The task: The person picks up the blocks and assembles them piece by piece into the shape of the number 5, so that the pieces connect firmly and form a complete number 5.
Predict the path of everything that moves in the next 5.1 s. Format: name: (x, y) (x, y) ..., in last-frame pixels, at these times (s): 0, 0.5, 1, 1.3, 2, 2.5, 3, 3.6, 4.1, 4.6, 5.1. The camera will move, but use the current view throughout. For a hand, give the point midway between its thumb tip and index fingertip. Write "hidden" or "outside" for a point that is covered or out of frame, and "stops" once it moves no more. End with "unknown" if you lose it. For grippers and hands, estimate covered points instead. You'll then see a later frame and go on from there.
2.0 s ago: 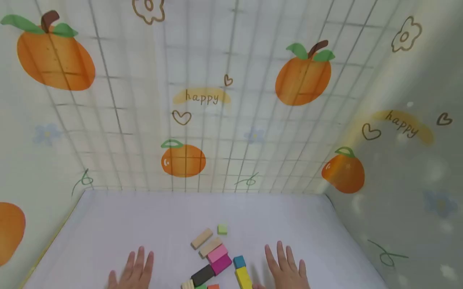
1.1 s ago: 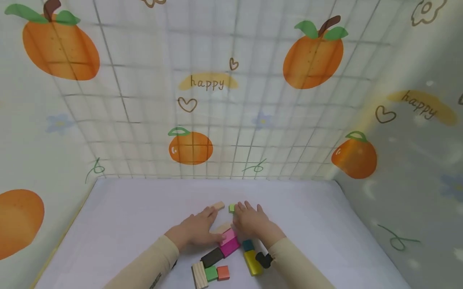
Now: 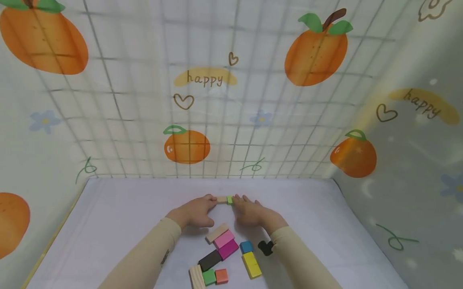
light pink block: (224, 238) (224, 238) (224, 238) (224, 238) (224, 238) (224, 238) (224, 238) (210, 242) (184, 237) (183, 237) (186, 231)
long pale wooden block: (216, 233) (216, 233) (216, 233) (216, 233) (216, 233) (216, 233) (216, 233) (210, 232) (225, 227) (246, 220) hidden
black block: (210, 260) (210, 260) (210, 260) (210, 260) (210, 260) (210, 260) hidden hidden (191, 269) stops
left hand: (231, 208) (231, 206) (231, 205) (231, 205) (231, 205) (234, 210) (240, 258) (233, 261) (209, 250) (204, 251) (208, 250)

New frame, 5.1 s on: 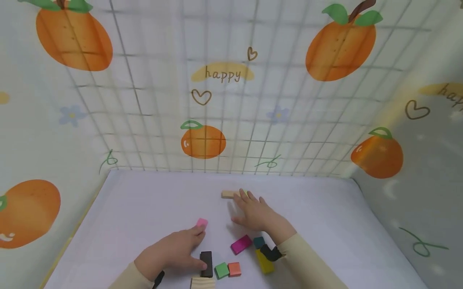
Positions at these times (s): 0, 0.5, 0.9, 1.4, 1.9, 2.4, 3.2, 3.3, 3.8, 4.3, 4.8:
light pink block: (201, 225) (206, 210) (210, 197) (211, 194) (215, 194) stops
left hand: (223, 245) (227, 229) (232, 216) (236, 210) (239, 208) stops

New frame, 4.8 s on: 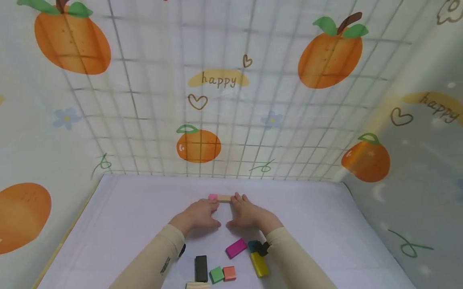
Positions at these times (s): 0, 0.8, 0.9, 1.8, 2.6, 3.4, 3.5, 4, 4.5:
magenta block: (237, 248) (237, 248) (237, 248) (237, 248) (237, 248) (232, 244) (227, 241) (217, 233) (216, 230)
left hand: (235, 210) (237, 207) (238, 204) (233, 209) (234, 211) (247, 263) (242, 260) (236, 254) (239, 250)
right hand: (243, 207) (244, 206) (244, 205) (243, 204) (245, 207) (257, 219) (256, 224) (240, 243) unknown

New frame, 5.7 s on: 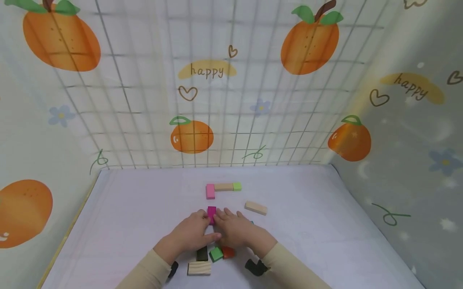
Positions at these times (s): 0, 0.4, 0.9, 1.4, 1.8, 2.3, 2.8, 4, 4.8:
magenta block: (212, 215) (212, 210) (211, 208) stops
left hand: (231, 225) (231, 221) (231, 218) stops
right hand: (229, 225) (229, 221) (229, 217) stops

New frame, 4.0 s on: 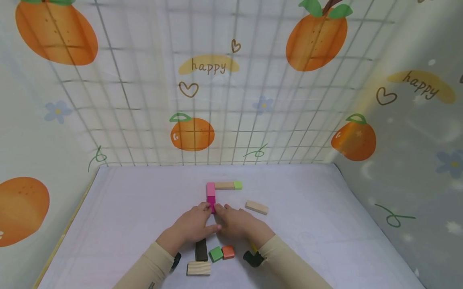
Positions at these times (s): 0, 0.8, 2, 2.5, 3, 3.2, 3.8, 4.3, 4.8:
long pale wooden block: (256, 207) (256, 207) (256, 207) (254, 206) (234, 207) (232, 208) (230, 210) hidden hidden
left hand: (232, 214) (231, 215) (232, 219) (246, 226) stops
right hand: (230, 214) (229, 215) (239, 208) (266, 214) (249, 213) (247, 215) (245, 218) (240, 216) (237, 216)

